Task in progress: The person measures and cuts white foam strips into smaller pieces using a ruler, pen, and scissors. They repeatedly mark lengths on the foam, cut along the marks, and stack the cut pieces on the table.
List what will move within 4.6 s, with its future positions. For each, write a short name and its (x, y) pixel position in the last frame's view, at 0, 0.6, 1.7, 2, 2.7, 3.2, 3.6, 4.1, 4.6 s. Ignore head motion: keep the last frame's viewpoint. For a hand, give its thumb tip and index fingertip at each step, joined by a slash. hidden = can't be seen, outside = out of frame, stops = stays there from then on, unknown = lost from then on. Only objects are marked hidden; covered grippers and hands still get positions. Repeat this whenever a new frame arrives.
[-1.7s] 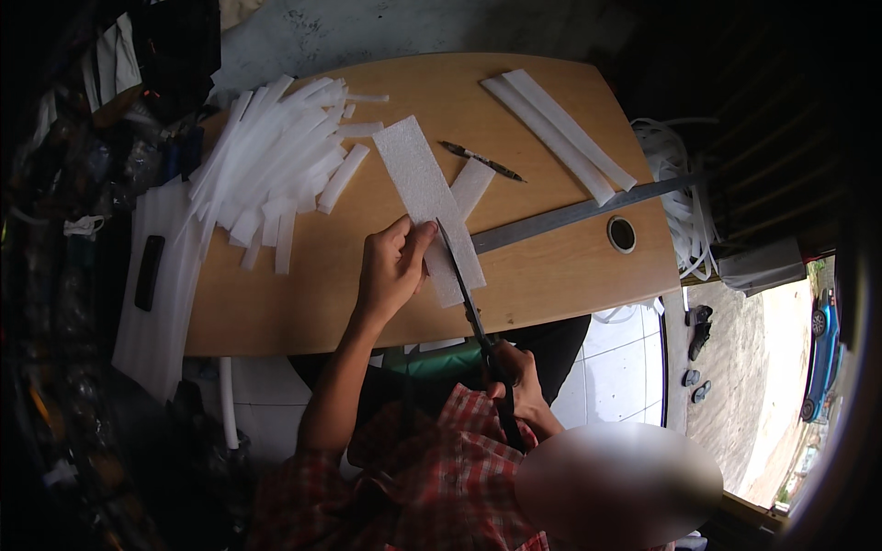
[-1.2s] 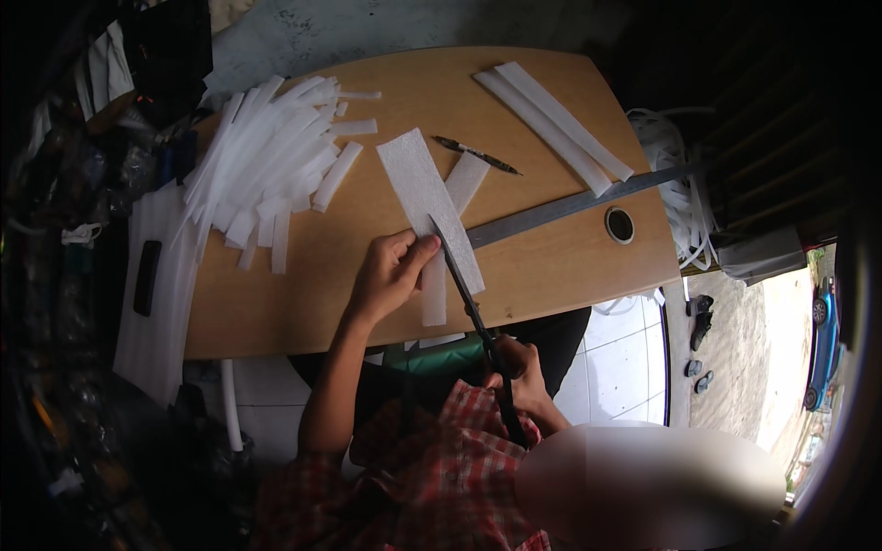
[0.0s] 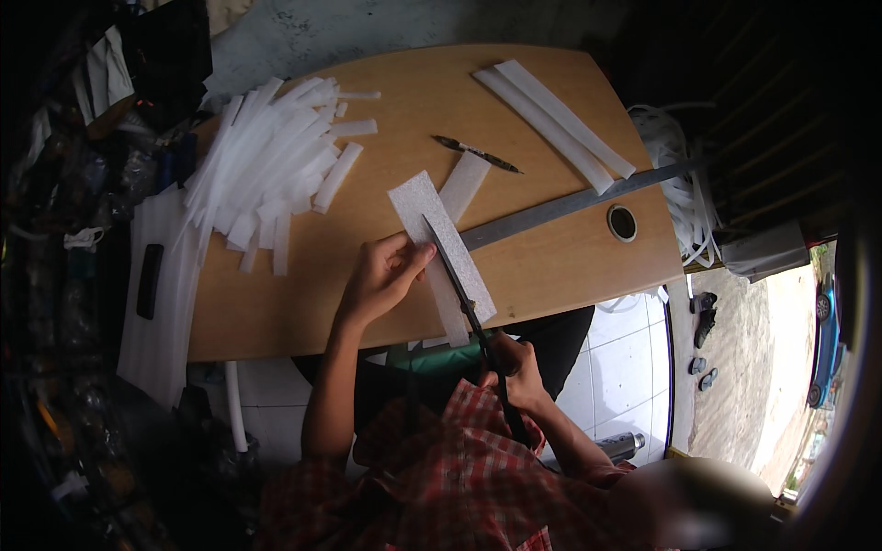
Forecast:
black-handled scissors: (471, 313) (463, 308) (535, 273) (557, 259) (554, 229) (541, 275) (487, 306) (485, 306) (484, 295)
medium white foam strip: (441, 253) (435, 276) (463, 265) (463, 269) (344, 187) (345, 197) stops
short white foam piece: (463, 183) (463, 183) (463, 183) (463, 183) (463, 183) (454, 186) (467, 193) (463, 206) (474, 233)
left hand: (430, 249)/(423, 269) (421, 257)/(410, 280) (451, 241)/(437, 257) (449, 283)/(469, 268) (342, 168)/(329, 146) (445, 190)/(434, 193) (448, 201)/(441, 218) (449, 220)/(442, 241) (454, 239)/(446, 261)
right hand: (474, 386)/(489, 359) (475, 381)/(483, 352) (547, 332)/(536, 320) (573, 311)/(558, 305) (567, 277)/(552, 277) (561, 335)/(534, 323) (499, 372)/(497, 337) (499, 373)/(496, 357) (498, 362)/(500, 344)

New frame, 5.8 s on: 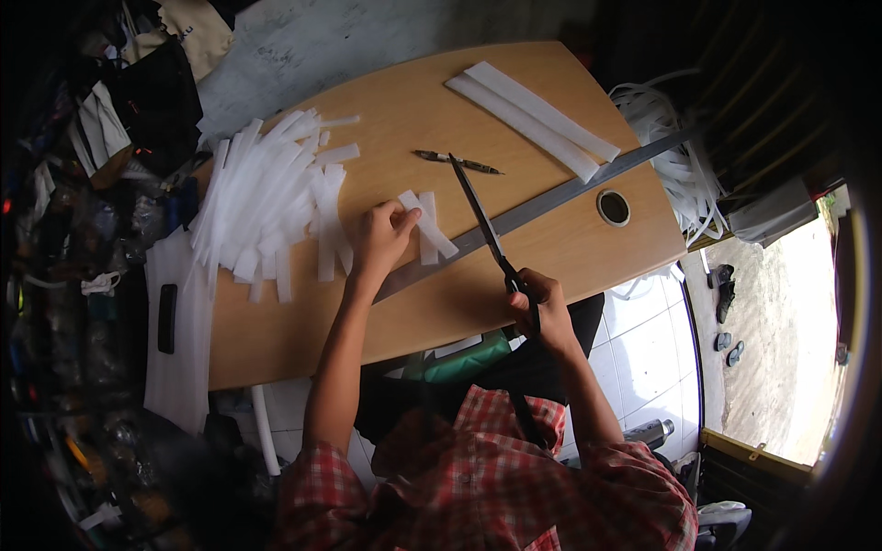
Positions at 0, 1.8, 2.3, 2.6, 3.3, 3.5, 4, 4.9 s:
black-handled scissors: (499, 253) (585, 215) (585, 213) (587, 213) (587, 213) (580, 210) (587, 215) (572, 228)
short white foam piece: (429, 226) (341, 212) stops
long wide white foam strip: (524, 127) (494, 139) (628, 123) (628, 123) (628, 123) (628, 123) (628, 123) (429, 109)
left hand: (420, 213)/(404, 222) (499, 150)/(464, 126) (739, 528)/(731, 486) unknown
right hand: (508, 298)/(509, 297) (591, 252)/(571, 264) (593, 250)/(572, 261) (595, 249)/(574, 261) (594, 250)/(574, 261) (590, 249)/(572, 257) (592, 250)/(572, 259) (584, 275)/(564, 275)

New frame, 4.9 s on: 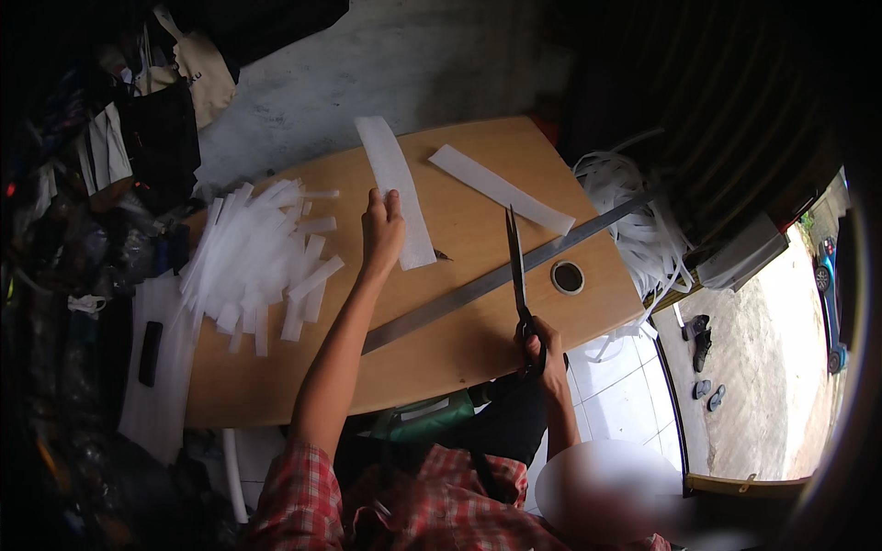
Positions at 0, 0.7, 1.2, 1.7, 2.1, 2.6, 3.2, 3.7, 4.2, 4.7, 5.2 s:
black-handled scissors: (522, 299) (443, 350) (499, 239) (480, 197) (476, 198) (483, 204) stops
pen: (438, 255) (438, 255) (438, 255) (438, 255) (438, 255) (438, 255) (481, 240) (494, 276) (483, 279) (482, 277) (481, 267)
long wide white foam strip: (397, 190) (336, 224) (397, 289) (414, 287) (402, 299) (397, 299) (405, 296) (414, 292) stops
left hand: (397, 192)/(392, 202) (340, 243)/(336, 257) (365, 294)/(364, 294) (375, 290)/(380, 282) (334, 337)/(345, 329) (336, 340)/(347, 328) (411, 322)/(418, 304) stops
right hand: (532, 341)/(519, 342) (457, 412)/(478, 391) (508, 272)/(531, 264) (510, 218)/(510, 209) (504, 227)/(505, 217) (445, 257)/(450, 241) (442, 237)/(452, 237) (448, 267)/(457, 283) (442, 274)/(454, 282) (444, 271)/(454, 282) (441, 253)/(450, 256)

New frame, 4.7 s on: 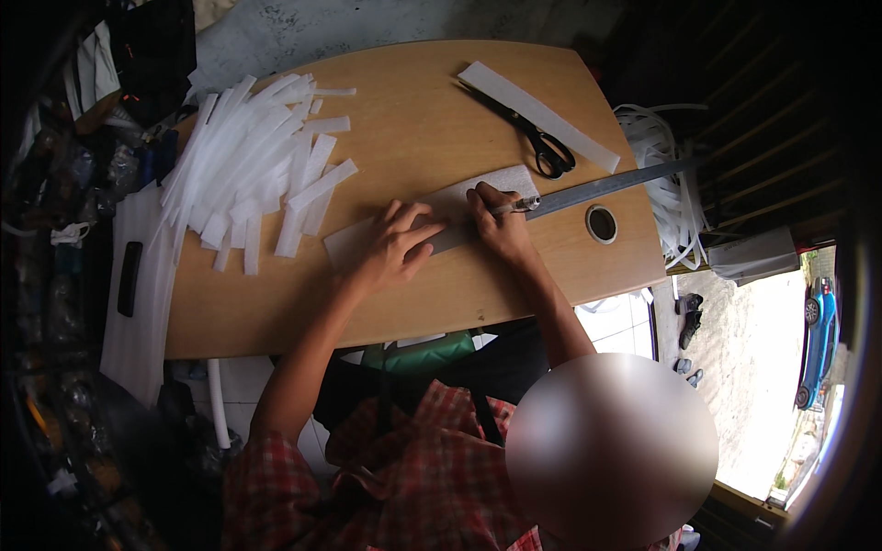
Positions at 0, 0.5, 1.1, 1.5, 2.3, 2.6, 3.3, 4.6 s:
black-handled scissors: (525, 127) (525, 127) (525, 127) (519, 123) (542, 261) (488, 291) (466, 295) (429, 340)
pen: (514, 205) (515, 195) (434, 144) stops
long wide white foam strip: (436, 209) (436, 209) (436, 209) (437, 206) (414, 140) (433, 148) (432, 189) (331, 188)
left hand: (428, 247)/(444, 226) (425, 246)/(444, 226) (429, 245)/(446, 225) (426, 226)/(432, 209) (382, 163)/(367, 162) (389, 166)/(383, 167) (411, 199)/(402, 198) (271, 123)/(276, 146)
right hand: (472, 192)/(480, 206) (471, 171)/(480, 176) (494, 135)/(484, 123) (540, 153)/(544, 143) (577, 368)/(530, 306) (518, 401)/(498, 335) (477, 405)/(476, 341) (442, 427)/(452, 373)

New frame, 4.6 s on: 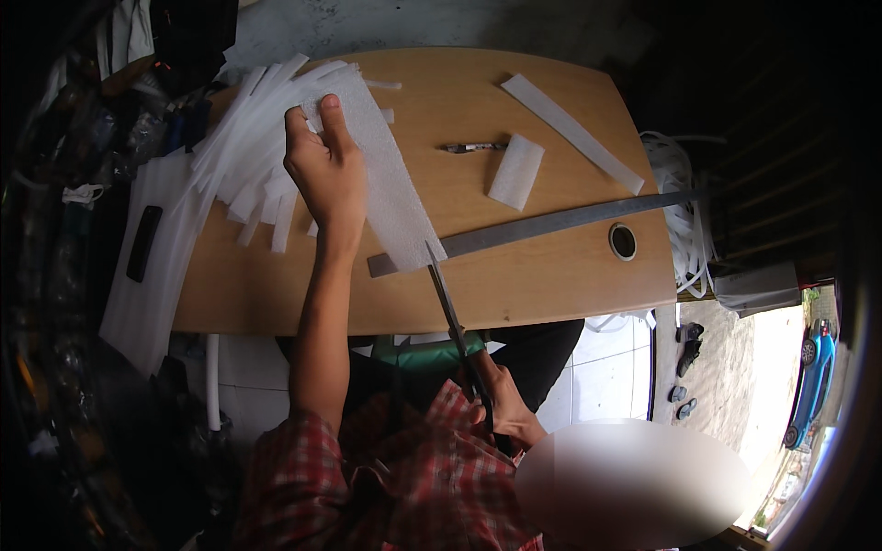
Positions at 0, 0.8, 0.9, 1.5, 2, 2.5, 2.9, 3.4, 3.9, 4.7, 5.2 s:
black-handled scissors: (456, 335) (453, 326) (453, 323) (458, 322) (464, 326) (464, 316) (464, 306) (466, 285) (516, 278) (564, 284) (562, 268)
long wide white foam strip: (382, 172) (405, 195) (408, 198) (426, 214) (440, 233) (448, 244) (453, 255) (446, 265) (475, 259) (502, 245) (241, 113)
left hand: (332, 99)/(330, 124) (373, 121)/(368, 154) (376, 125)/(371, 162) (394, 141)/(398, 176) (412, 163)/(419, 190) (433, 177)/(431, 203) (440, 190)/(437, 214) (451, 202)/(446, 224) (473, 218)/(467, 228) (512, 266)/(498, 219) (251, 119)/(241, 88)
right hand: (462, 422)/(470, 372) (450, 406)/(472, 377) (452, 407)/(470, 375) (452, 403)/(471, 375) (455, 396)/(470, 373) (447, 387)/(466, 368) (453, 378)/(470, 362) (455, 351)/(472, 340) (511, 348)/(508, 334) (558, 336)/(544, 330) (561, 319)/(544, 315)

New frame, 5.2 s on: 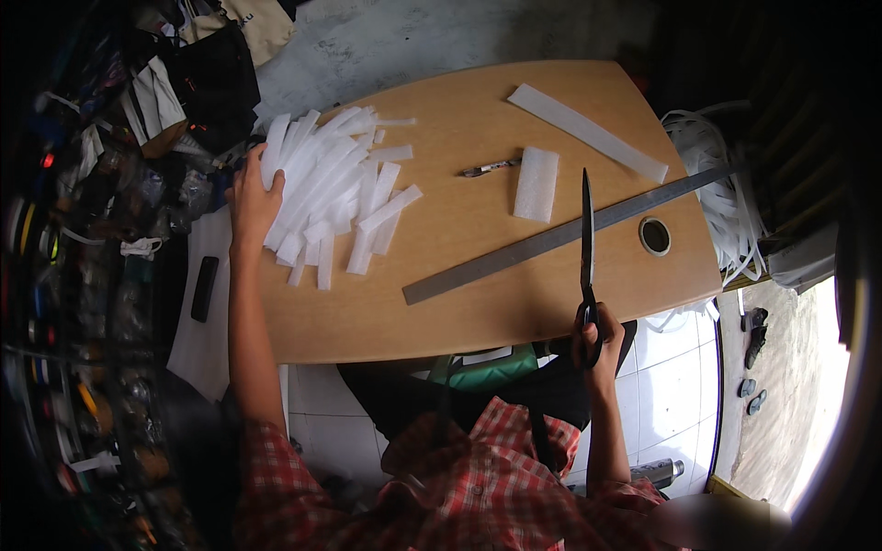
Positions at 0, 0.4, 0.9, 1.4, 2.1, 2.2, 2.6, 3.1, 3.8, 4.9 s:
black-handled scissors: (587, 275) (582, 277) (578, 284) (529, 294) (519, 296) (516, 299) (515, 302) (508, 299) (521, 305) (534, 161)
short wide white foam piece: (536, 185) (536, 185) (523, 168) (498, 186) (488, 209) (486, 212) (487, 232) (483, 245) (477, 258) (379, 182)
left hand: (282, 176)/(267, 150) (456, 181)/(444, 167) (523, 189)/(513, 195) (498, 208)/(490, 226) (485, 213)/(487, 226) (481, 215)/(484, 227) (483, 230)/(486, 240) (476, 231)/(480, 244) (477, 243)/(470, 260) (386, 200)/(378, 176)
right hand: (588, 328)/(579, 325) (585, 323)/(578, 323) (575, 350)/(571, 333) (525, 377)/(537, 349) (513, 380)/(533, 358) (511, 381)/(530, 359) (511, 380)/(526, 357) (506, 379)/(523, 359) (527, 366)/(534, 361) (536, 199)/(564, 189)

